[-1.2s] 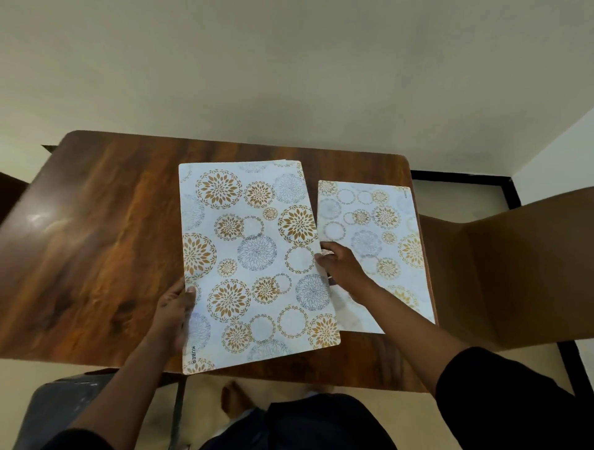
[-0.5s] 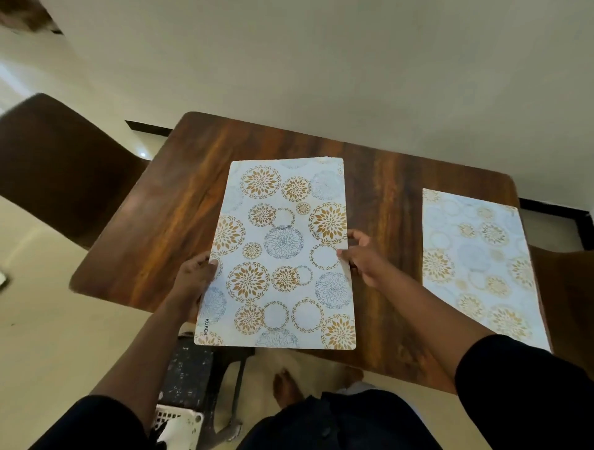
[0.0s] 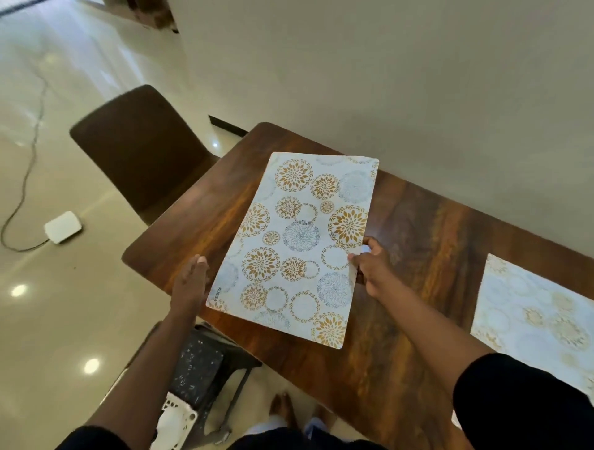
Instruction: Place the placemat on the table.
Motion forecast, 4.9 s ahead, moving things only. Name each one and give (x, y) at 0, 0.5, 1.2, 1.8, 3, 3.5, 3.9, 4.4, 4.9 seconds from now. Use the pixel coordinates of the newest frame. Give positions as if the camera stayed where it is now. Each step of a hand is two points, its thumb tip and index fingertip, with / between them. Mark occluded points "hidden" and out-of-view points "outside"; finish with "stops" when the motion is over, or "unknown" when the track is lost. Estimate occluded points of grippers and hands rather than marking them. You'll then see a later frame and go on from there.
white placemat with gold and grey floral circles: (298, 242) (255, 208) (231, 200) stops
left hand: (201, 251)/(205, 259) (234, 259)/(206, 243) (242, 259)/(205, 239) (234, 270)/(197, 250) (233, 269)/(199, 249) (234, 270)/(198, 248) (234, 269)/(197, 248) (237, 272)/(196, 247) (238, 274)/(196, 248)
right hand: (349, 258)/(351, 242) (300, 222)/(303, 207) (271, 219)/(278, 208) (282, 209)/(291, 194) (284, 219)/(290, 181) stops

